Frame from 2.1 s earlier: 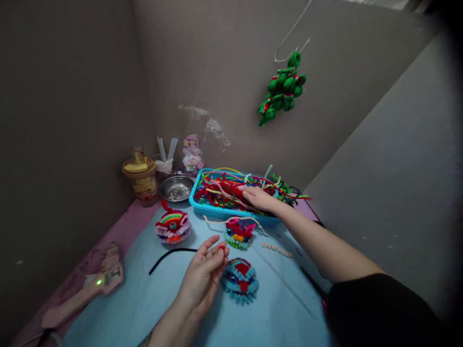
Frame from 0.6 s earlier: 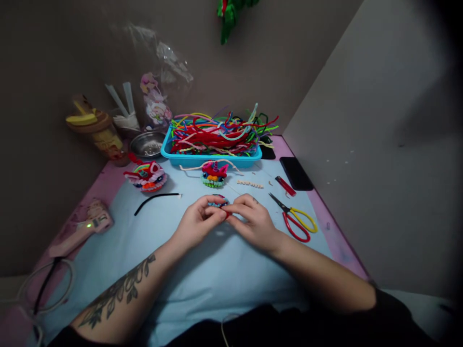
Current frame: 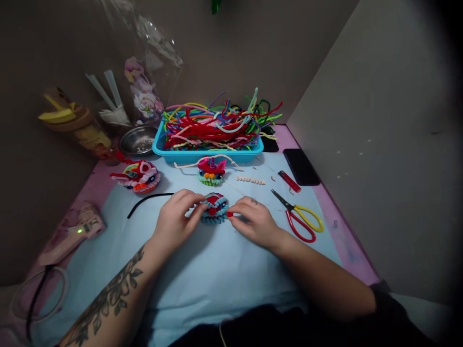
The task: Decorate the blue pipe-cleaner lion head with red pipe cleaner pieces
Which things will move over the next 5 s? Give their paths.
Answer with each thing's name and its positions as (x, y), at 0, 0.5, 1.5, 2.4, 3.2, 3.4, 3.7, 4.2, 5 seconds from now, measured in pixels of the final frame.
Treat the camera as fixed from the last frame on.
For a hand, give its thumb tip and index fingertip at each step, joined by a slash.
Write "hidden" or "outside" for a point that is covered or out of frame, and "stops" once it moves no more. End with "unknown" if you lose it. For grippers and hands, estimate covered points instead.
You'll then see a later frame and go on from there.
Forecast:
small red pipe-cleaner coil: (205, 203) (212, 211) (223, 217) (222, 218) (229, 235) (229, 235) (229, 232) (230, 242) (228, 226)
left hand: (204, 207)/(207, 202) (210, 214)/(214, 211) (227, 223)/(224, 216) (223, 222)/(223, 218) (234, 235)/(227, 240) (235, 236)/(230, 242) (232, 233)/(234, 233) (234, 243)/(227, 244) (229, 225)/(227, 235)
right hand: (232, 216)/(227, 214) (235, 213)/(228, 209) (232, 220)/(226, 218) (232, 221)/(227, 218) (233, 234)/(224, 231) (234, 234)/(226, 234) (231, 234)/(226, 230) (226, 250)/(226, 240) (233, 226)/(225, 225)

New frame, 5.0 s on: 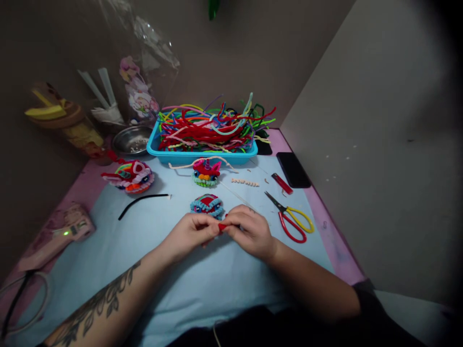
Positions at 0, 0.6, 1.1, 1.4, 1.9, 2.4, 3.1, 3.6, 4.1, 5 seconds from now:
right hand: (226, 227)/(220, 226) (229, 227)/(216, 217) (229, 227)/(217, 224) (226, 229)/(217, 220) (226, 223)/(216, 218) (226, 226)/(216, 223) (223, 231)/(218, 219) (222, 230)/(216, 215) (224, 232)/(218, 229) (221, 237)/(221, 234)

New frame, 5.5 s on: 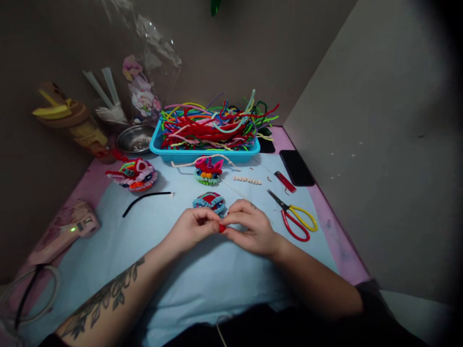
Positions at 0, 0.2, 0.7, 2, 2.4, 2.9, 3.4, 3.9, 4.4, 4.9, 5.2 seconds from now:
left hand: (225, 227)/(222, 227) (224, 225)/(225, 223) (223, 225)/(224, 227) (212, 217)/(214, 217) (204, 238)/(208, 241) (205, 239)/(208, 242) (203, 243)/(207, 245) (207, 243)/(206, 246) (199, 239)/(200, 245) (200, 241)/(201, 244) (205, 251)/(205, 242)
right hand: (224, 230)/(221, 226) (226, 226)/(221, 222) (225, 227)/(218, 223) (216, 236)/(216, 242) (213, 242)/(212, 246) (208, 245)/(210, 246) (207, 244)/(211, 248) (208, 243)/(211, 248) (208, 244)/(205, 247) (208, 244)/(204, 246) (208, 242)/(210, 248)

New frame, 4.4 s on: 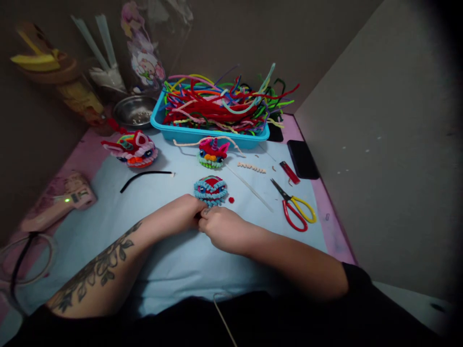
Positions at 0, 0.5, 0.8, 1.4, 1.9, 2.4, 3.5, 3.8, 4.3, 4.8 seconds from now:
small red pipe-cleaner coil: hidden hidden hidden hidden (217, 205) (200, 194) (207, 184) stops
small red pipe-cleaner coil: (231, 200) (231, 200) (231, 200) (231, 200) (231, 200) (231, 200) (213, 186) stops
left hand: (198, 219)/(199, 225) (199, 221)/(200, 224) (204, 231)/(203, 223) (202, 238)/(198, 217) (213, 207)/(222, 198) (199, 192)/(204, 202) (202, 190)/(207, 185) (202, 189)/(205, 187) (197, 186)/(201, 183) (202, 187)/(205, 185)
right hand: (206, 226)/(203, 228) (207, 225)/(202, 227) (207, 223)/(208, 229) (201, 225)/(199, 224) (218, 204)/(218, 207) (241, 194)/(237, 196) (216, 189)/(213, 188) (219, 188)/(214, 191) (227, 184)/(222, 182) (219, 187)/(213, 181)

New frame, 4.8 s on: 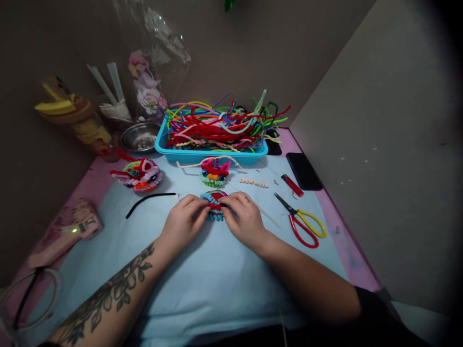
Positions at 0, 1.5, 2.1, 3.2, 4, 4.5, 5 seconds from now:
left hand: (208, 209)/(211, 206) (210, 209)/(214, 208) (204, 203)/(207, 202) (191, 199)/(194, 191) (200, 219)/(209, 211) stops
right hand: (225, 207)/(219, 202) (225, 210)/(221, 207) (236, 207)/(230, 202) (234, 218)/(233, 188) (229, 216)/(218, 210) stops

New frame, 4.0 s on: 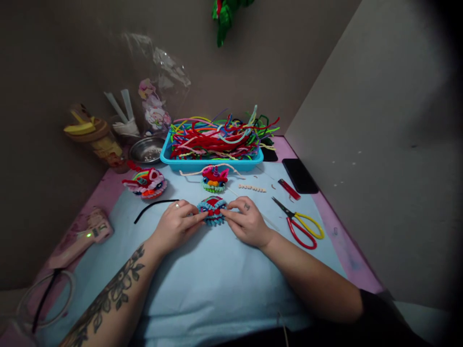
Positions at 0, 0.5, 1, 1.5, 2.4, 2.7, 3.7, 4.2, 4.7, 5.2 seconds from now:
left hand: (202, 221)/(210, 214) (205, 223)/(213, 214) (205, 223)/(212, 214) (197, 214)/(203, 208) (201, 222)/(212, 212) (200, 220)/(197, 193) (208, 223)/(199, 186) (209, 224)/(205, 189) (208, 225)/(203, 188) (209, 225)/(201, 188)
right hand: (228, 218)/(218, 213) (226, 219)/(216, 214) (226, 220)/(216, 214) (240, 206)/(232, 199) (234, 215)/(222, 207) (240, 210)/(231, 207) (223, 221)/(225, 187) (226, 221)/(222, 190) stops

